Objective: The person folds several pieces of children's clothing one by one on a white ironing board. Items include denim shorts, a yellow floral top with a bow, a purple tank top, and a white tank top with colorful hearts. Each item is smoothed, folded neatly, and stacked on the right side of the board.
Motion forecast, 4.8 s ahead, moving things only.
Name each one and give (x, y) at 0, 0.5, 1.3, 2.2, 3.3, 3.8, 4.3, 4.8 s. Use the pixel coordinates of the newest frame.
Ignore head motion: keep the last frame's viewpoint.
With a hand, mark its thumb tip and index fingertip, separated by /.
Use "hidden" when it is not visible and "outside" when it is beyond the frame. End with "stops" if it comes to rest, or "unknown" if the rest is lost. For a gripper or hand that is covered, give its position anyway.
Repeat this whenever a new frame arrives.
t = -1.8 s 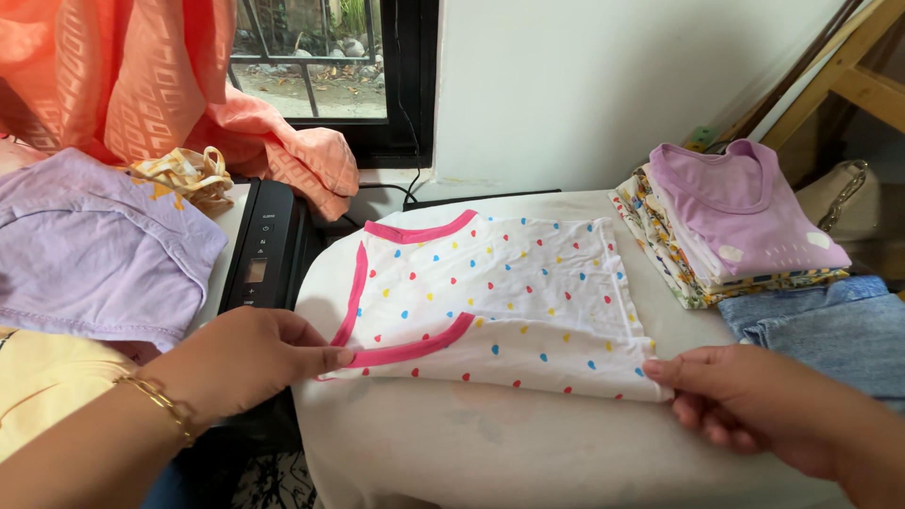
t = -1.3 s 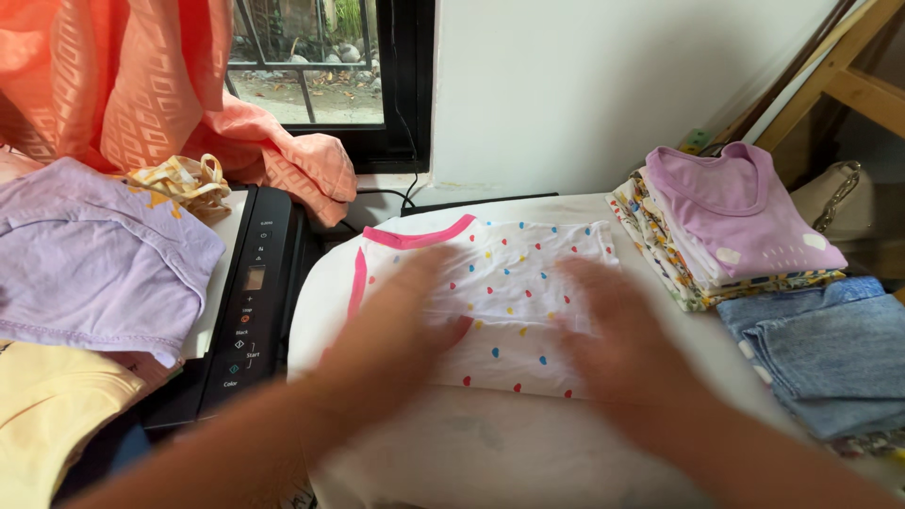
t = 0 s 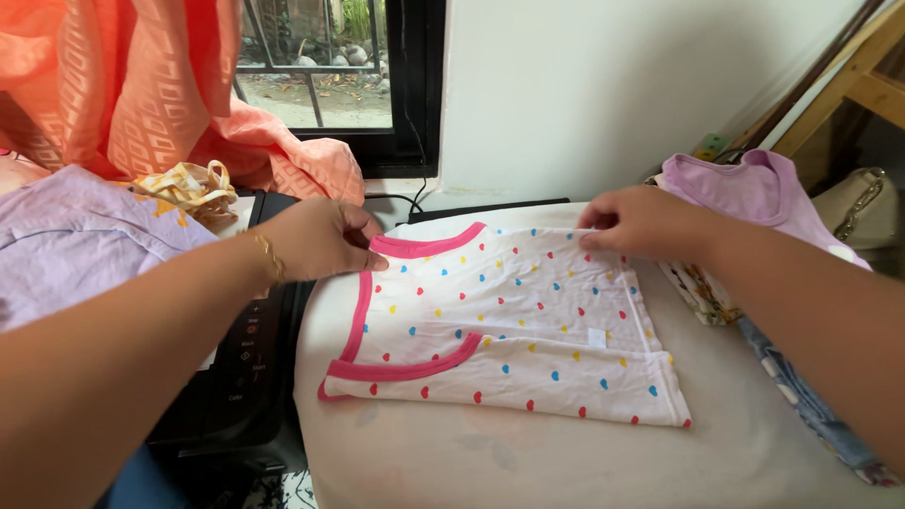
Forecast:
white tank top with colorful hearts and pink trim: (503, 322) (504, 337) (516, 336) (509, 329) (500, 336) (508, 337) (425, 323) (409, 331)
left hand: (381, 269)/(373, 256) (356, 269)/(369, 256) (494, 321)/(479, 311) (511, 308)/(496, 254) (420, 298)/(385, 250) (408, 291)/(384, 247) (341, 236)/(365, 257) (369, 289)/(370, 306)
right hand: (583, 244)/(585, 238) (621, 324)/(615, 305) (626, 336)/(625, 316) (526, 312)/(531, 255) (606, 314)/(656, 313) (640, 297)/(671, 322) (429, 234)/(435, 254) (405, 255)/(399, 265)

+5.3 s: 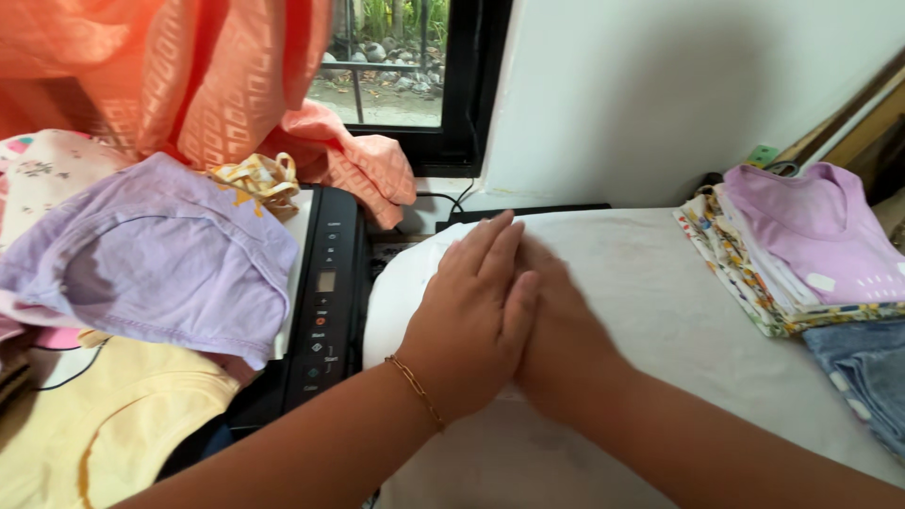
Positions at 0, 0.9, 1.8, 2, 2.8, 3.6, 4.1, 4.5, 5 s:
white tank top with colorful hearts and pink trim: (499, 331) (535, 333) (458, 354) (503, 369) (904, 322) (904, 241) (896, 221) (893, 224) outside
left hand: (524, 280)/(507, 225) (512, 324)/(489, 268) (423, 260)/(482, 255) (454, 260)/(510, 258) (785, 217)/(793, 246) (853, 255)/(820, 186) (850, 258)/(811, 199) (841, 257)/(804, 193) (657, 187)/(592, 117)
right hand: (489, 319)/(478, 273) (599, 310)/(581, 316) (524, 404)/(479, 357) (555, 411)/(552, 333) outside/(844, 272) (886, 219)/(870, 210) (839, 225)/(818, 183) (847, 214)/(822, 180) (742, 148)/(724, 97)

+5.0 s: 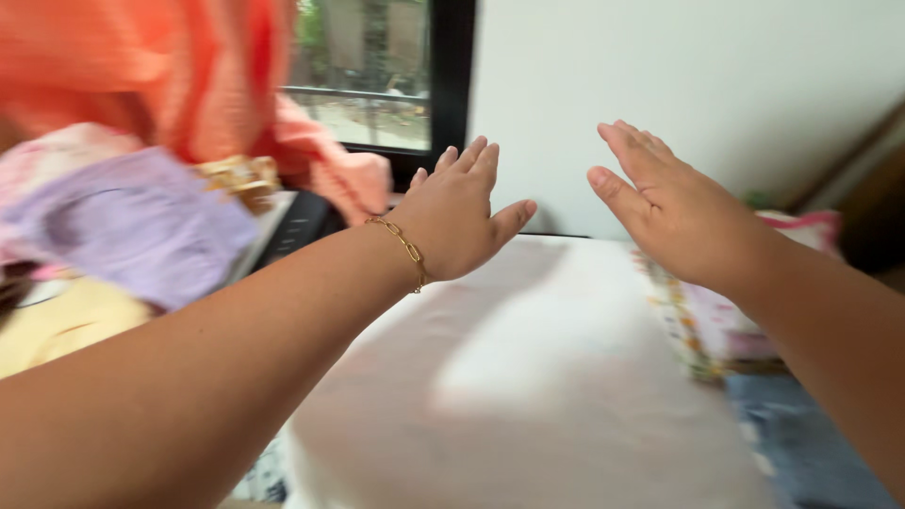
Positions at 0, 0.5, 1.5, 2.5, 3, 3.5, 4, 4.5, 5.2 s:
lavender tank top with princess print: (134, 226) (134, 226) (224, 210) (446, 313) (449, 363) (500, 244) (527, 219) (510, 373) (494, 367)
left hand: (529, 210)/(487, 145) (219, 203)/(185, 149) (95, 141)/(136, 144) (430, 383)/(454, 371) (466, 303)/(469, 243) (456, 205)/(441, 203) (328, 5)/(377, 1) (420, 261)/(405, 284) (381, 331)/(359, 298)
right hand: (598, 176)/(606, 130) (225, 161)/(240, 104) (190, 189)/(207, 159) (534, 272)/(527, 263) (491, 299)/(489, 295) (581, 145)/(562, 152) (717, 141)/(661, 145) (579, 278)/(578, 301) (601, 375)/(621, 378)

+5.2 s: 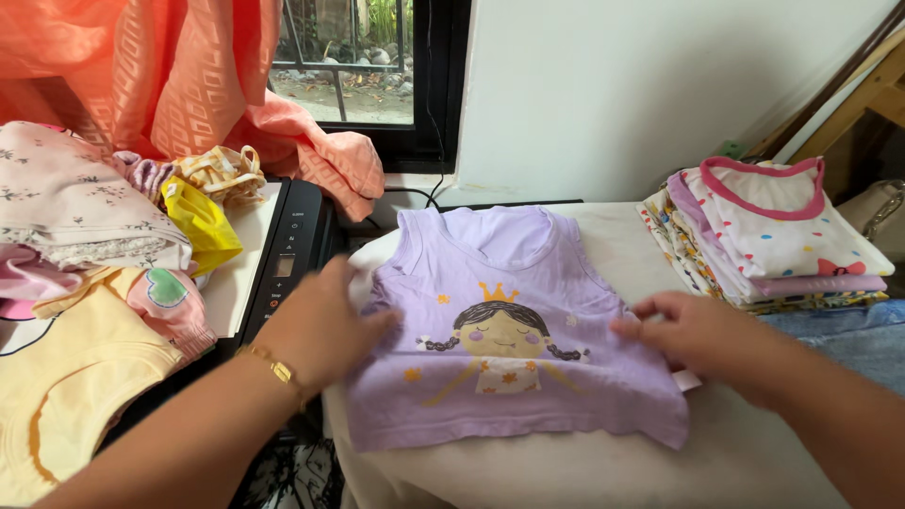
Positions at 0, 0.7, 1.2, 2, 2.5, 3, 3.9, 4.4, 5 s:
lavender tank top with princess print: (506, 336) (499, 329) (498, 334) (501, 335) (497, 337) (493, 331) (482, 356) (484, 352) (489, 349)
left hand: (393, 315)/(360, 284) (387, 275)/(369, 265) (414, 211)/(382, 223) (400, 205)/(394, 233) (379, 279)/(355, 282) (396, 469)/(392, 416) (318, 463)/(324, 452) (393, 288)/(368, 277) (401, 255)/(371, 263)
right hand: (614, 329)/(627, 330) (575, 254)/(569, 255) (546, 204)/(537, 211) (551, 206)/(537, 221) (590, 249)/(572, 263) (652, 458)/(634, 409) (674, 506)/(648, 494) (586, 300)/(584, 290) (568, 268)/(579, 277)

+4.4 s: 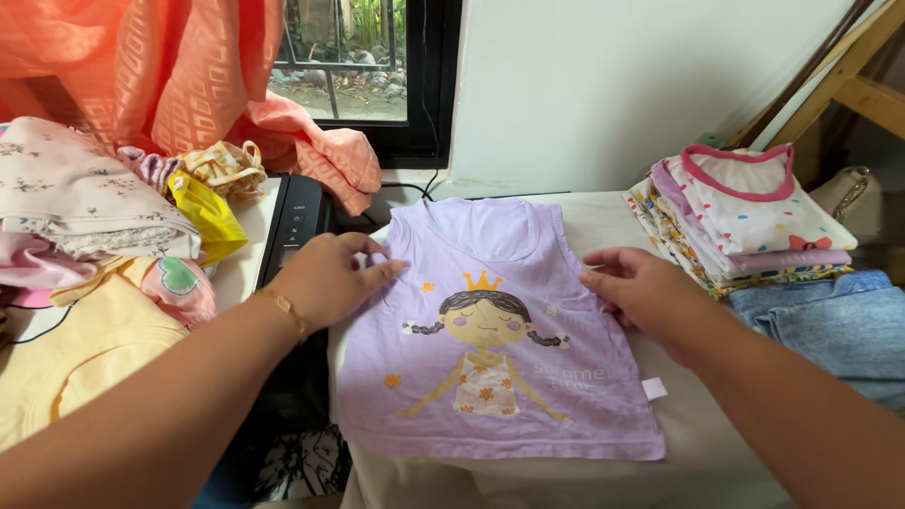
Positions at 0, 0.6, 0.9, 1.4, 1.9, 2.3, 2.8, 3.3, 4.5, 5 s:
lavender tank top with princess print: (488, 332) (493, 331) (492, 333) (491, 326) (491, 326) (491, 326) (491, 326) (491, 326) (490, 336) (486, 286)
left hand: (401, 270)/(375, 261) (407, 240)/(376, 249) (416, 210)/(403, 219) (496, 306)/(495, 257) (403, 294)/(377, 237) (446, 344)/(440, 287) (481, 316)/(479, 265) (455, 274)/(426, 225) (561, 209)/(551, 201) (490, 97)/(479, 94)
right hand: (586, 278)/(583, 271) (568, 250)/(578, 260) (548, 205)/(557, 215) (501, 288)/(505, 254) (575, 327)/(603, 273) (521, 357)/(534, 297) (512, 309)/(514, 267) (515, 265)/(541, 220) (611, 406)/(633, 405) (655, 320)/(634, 321)

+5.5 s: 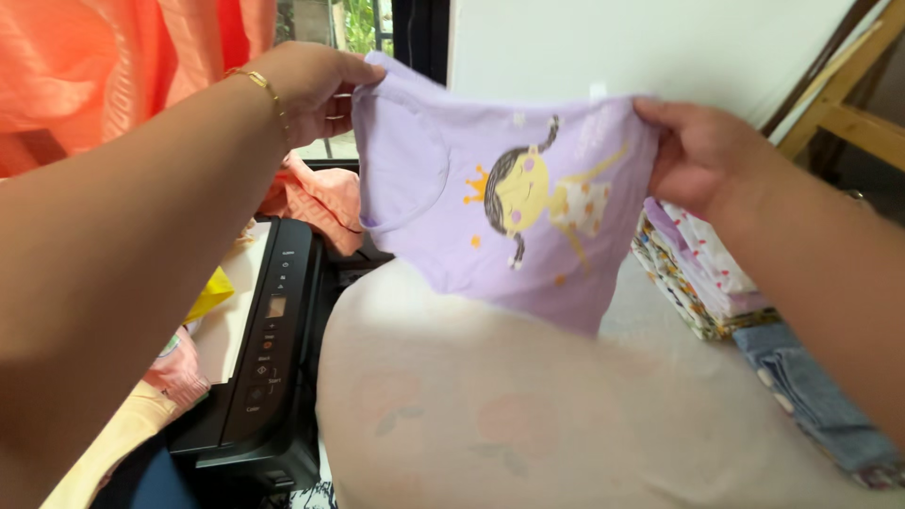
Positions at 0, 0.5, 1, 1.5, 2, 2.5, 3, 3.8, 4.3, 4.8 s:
lavender tank top with princess print: (509, 205) (506, 241) (505, 325) (506, 330) (509, 331) (507, 332) (504, 335) (508, 349) (507, 342) (499, 351)
left hand: (383, 69)/(384, 69) (334, 261)/(320, 243) (367, 396)/(368, 363) (381, 366)/(361, 359) (377, 369)/(337, 384) (372, 372)/(328, 375) (413, 265)/(393, 260) (365, 274)/(378, 276) (501, 312)/(488, 269) (413, 279)/(389, 253)
right hand: (642, 99)/(616, 96) (653, 223)/(621, 221) (668, 382)/(651, 376) (663, 380)/(672, 403) (660, 388)/(690, 422) (659, 396)/(703, 420) (589, 265)/(609, 250) (652, 332)/(641, 317) (513, 332)/(519, 283) (594, 314)/(627, 281)

